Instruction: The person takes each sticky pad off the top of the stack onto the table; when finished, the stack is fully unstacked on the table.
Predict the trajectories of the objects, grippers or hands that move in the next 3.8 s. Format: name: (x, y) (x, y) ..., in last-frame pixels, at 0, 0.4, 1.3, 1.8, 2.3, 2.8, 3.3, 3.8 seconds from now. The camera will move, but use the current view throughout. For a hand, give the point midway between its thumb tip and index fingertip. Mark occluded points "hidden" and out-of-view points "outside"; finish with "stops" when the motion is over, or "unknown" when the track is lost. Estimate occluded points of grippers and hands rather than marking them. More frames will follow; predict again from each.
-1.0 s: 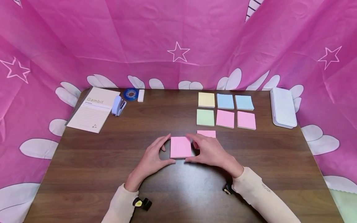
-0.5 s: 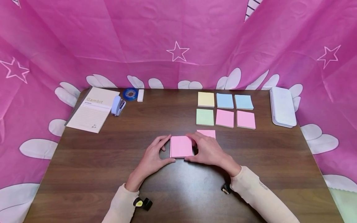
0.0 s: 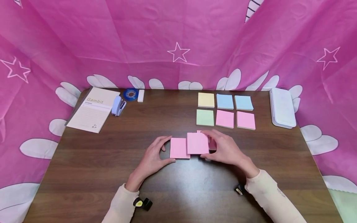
pink sticky note pad: (197, 143) (222, 140) (228, 141) stops
pink sticky note pad: (180, 148) (180, 148) (180, 148) (180, 148) (180, 148) (180, 148) (184, 144) (185, 123)
right hand: (195, 143) (219, 141) (224, 140) (216, 140) (190, 146) (178, 149) (182, 144) (183, 124)

